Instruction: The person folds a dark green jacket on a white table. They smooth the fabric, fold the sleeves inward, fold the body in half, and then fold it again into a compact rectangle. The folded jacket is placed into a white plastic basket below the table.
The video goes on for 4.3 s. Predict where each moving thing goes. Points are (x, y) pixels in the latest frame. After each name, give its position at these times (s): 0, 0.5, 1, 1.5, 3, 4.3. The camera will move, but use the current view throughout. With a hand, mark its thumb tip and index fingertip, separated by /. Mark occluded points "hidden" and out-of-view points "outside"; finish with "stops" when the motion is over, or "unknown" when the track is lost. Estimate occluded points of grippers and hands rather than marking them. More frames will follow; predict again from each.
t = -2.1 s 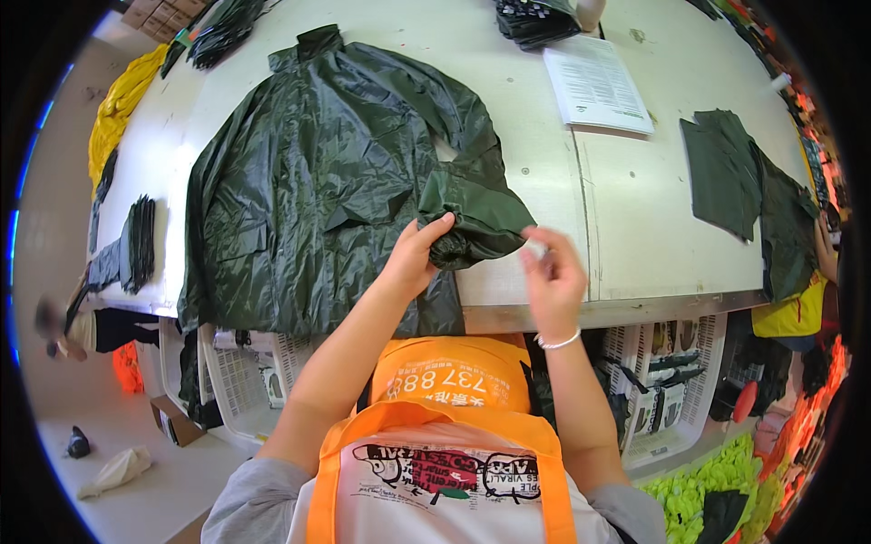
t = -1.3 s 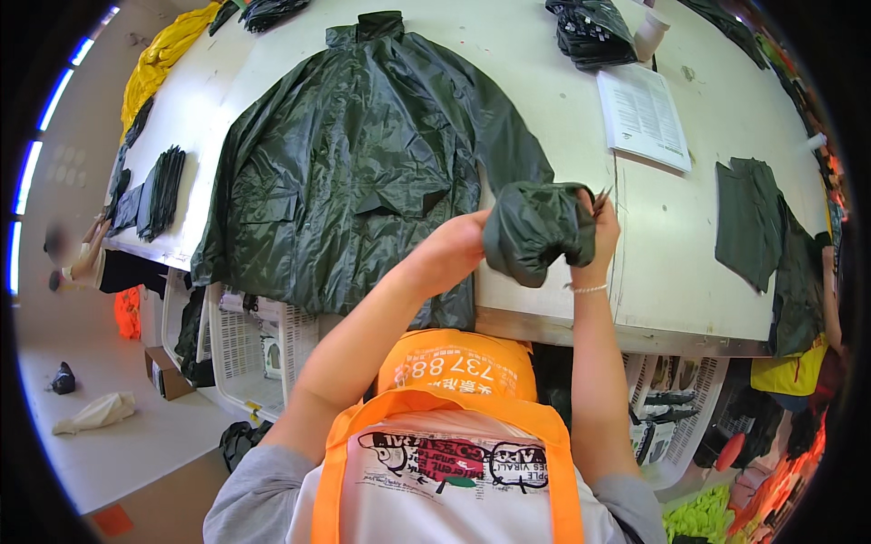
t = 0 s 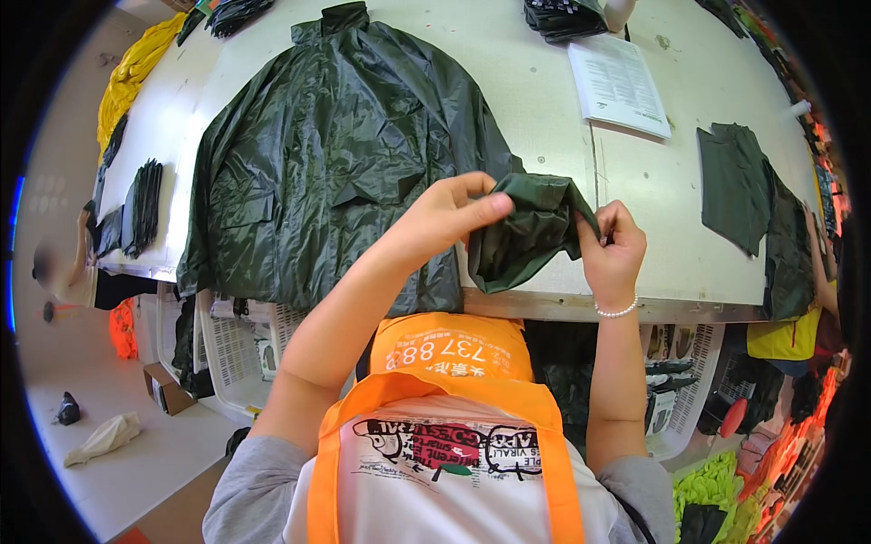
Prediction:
dark green jacket: (333, 170) (333, 166) (339, 166) (339, 164) (321, 166) (325, 205)
small pink thread snips: (606, 239) (608, 250) (564, 231) (549, 239) hidden (368, 257)
left hand: (512, 207)/(500, 209) (510, 220)/(509, 208) (506, 231)/(507, 221) (507, 232)/(503, 224) (307, 159)/(299, 129) (325, 252)/(327, 246)
right hand: (576, 217)/(599, 232) (584, 225)/(605, 244) (562, 245)/(568, 238) (546, 252)/(555, 242) (397, 137)/(404, 120) (354, 258)/(354, 266)

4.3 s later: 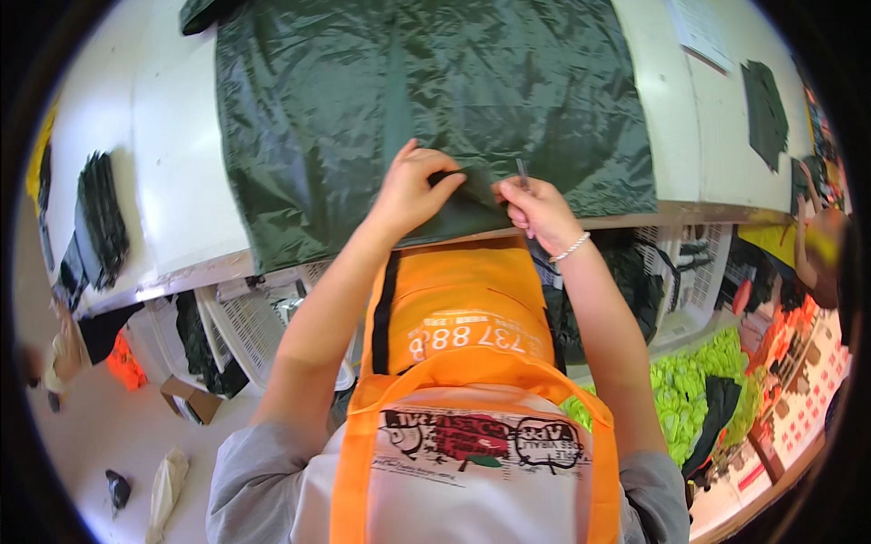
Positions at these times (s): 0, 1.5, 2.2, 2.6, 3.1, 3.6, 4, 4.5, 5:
dark green jacket: (429, 116) (391, 70) (476, 247) (610, 260) (515, 66) (325, 112) (294, 128) (323, 119) (302, 128)
small pink thread snips: (524, 180) (720, 93) stops
left hand: (456, 180)/(453, 172) (460, 86)/(436, 77) outside (549, 507)/(582, 506) (188, 379)/(169, 348) (222, 229)/(173, 244) (110, 278)/(118, 290) (177, 228)/(158, 227) (225, 284)/(225, 289)
right hand: (504, 183)/(497, 192) (533, 12)/(522, 2) (511, 75)/(510, 47) (705, 364)/(728, 332) unknown

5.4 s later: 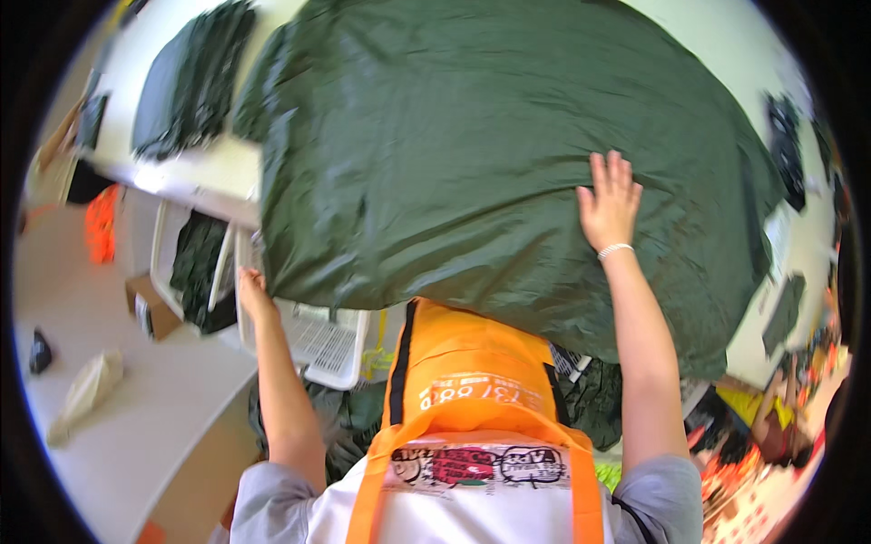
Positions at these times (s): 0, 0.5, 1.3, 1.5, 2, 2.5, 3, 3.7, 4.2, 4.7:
dark green jacket: (497, 170) (539, 170) (542, 198) (542, 150) (537, 150) (514, 145) (511, 156) (570, 151) (623, 159) (623, 159)
left hand: (241, 269)/(260, 267) (244, 241)/(254, 245) (207, 248)/(220, 251) (194, 90)/(219, 91) (268, 148)/(245, 148) (272, 167)/(258, 168) (273, 167)/(261, 173) (482, 160)/(498, 115) (489, 133)/(498, 96) unknown
right hand: (582, 188)/(597, 155) (646, 230)/(665, 214) (713, 375)/(713, 369) (760, 282)/(755, 283) (690, 272)/(706, 258) (560, 335)/(555, 324) (451, 322)/(478, 337) (708, 269)/(706, 269) (688, 290)/(687, 289) (733, 294)/(730, 284)

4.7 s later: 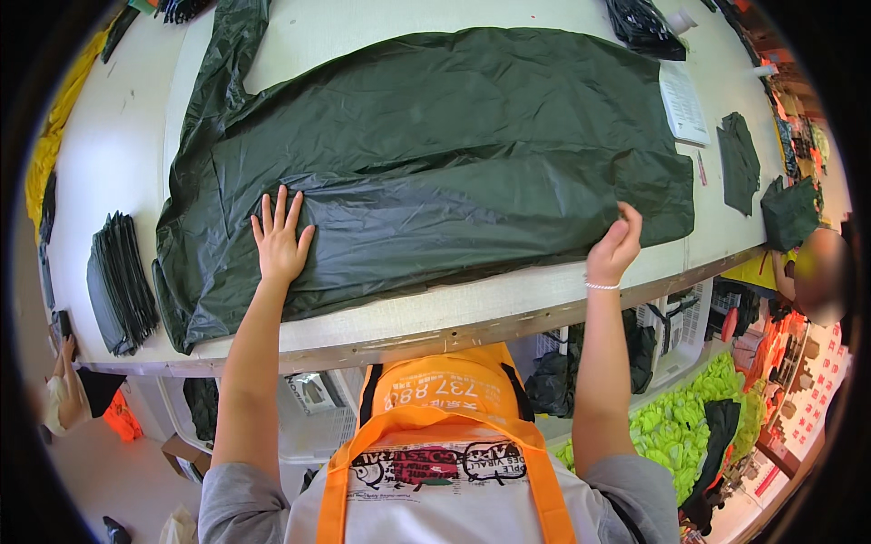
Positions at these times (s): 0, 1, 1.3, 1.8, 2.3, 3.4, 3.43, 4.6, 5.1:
dark green jacket: (435, 163) (394, 181) (413, 169) (470, 217) (489, 242) (406, 258) (401, 254) (235, 296) (264, 309)
right hand: (620, 216)/(615, 205) (548, 52)/(519, 30) (589, 62)/(577, 50) (637, 244)/(632, 218) (654, 277)/(654, 264) (631, 159)/(633, 148) (615, 144)/(616, 132) unknown

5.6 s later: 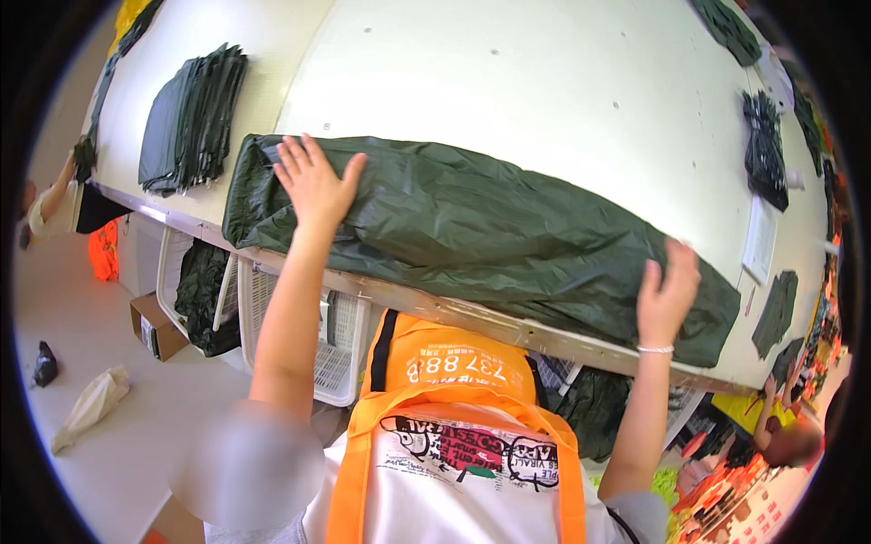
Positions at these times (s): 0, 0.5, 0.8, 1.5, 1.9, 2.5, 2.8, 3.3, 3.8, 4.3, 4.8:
dark green jacket: (476, 231) (476, 231) (476, 231) (553, 241) (499, 215) (378, 181) (385, 193) (447, 190) (458, 196) (449, 172) (392, 175)
left hand: (359, 156)/(300, 134) (353, 147)/(307, 125) (541, 255)/(540, 202) (578, 270)/(579, 223) (589, 262)/(583, 214) (544, 238)/(553, 224) (530, 241)/(541, 229) (552, 273)/(564, 271) (529, 344)/(525, 348) (313, 87)/(296, 94) (303, 116)/(310, 111)
right hand: (654, 262)/(672, 240) (641, 272)/(653, 251) (632, 284)/(646, 266) (674, 324)/(662, 305) (719, 314)/(714, 291) (308, 243)/(300, 202) (563, 131)/(546, 135) (632, 180)/(632, 183) (547, 260)/(555, 220) (418, 183)/(427, 161) (344, 112)/(344, 107)

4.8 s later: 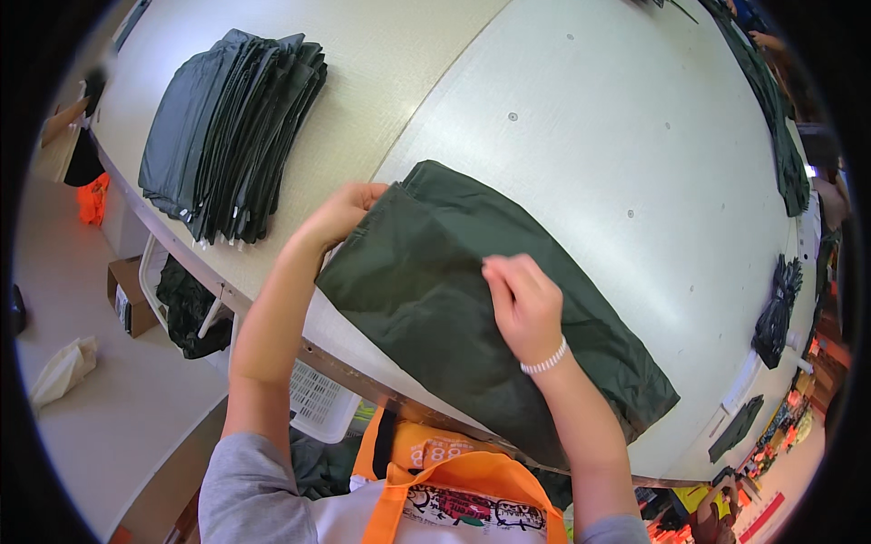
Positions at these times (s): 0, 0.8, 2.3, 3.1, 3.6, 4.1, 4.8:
dark green jacket: (483, 313) (496, 311) (542, 402) (515, 348) (506, 347) (507, 352) (502, 344)
left hand: (403, 215)/(411, 207) (395, 341)/(375, 326) (420, 456)/(439, 448) (393, 332)/(394, 330) (381, 333)/(397, 340) (403, 361)/(402, 332) (396, 323)/(406, 322)
right hand: (486, 273)/(490, 269) (515, 226)/(519, 228) (570, 348)/(564, 307) (505, 213)/(521, 220) (511, 223)/(529, 232) stops

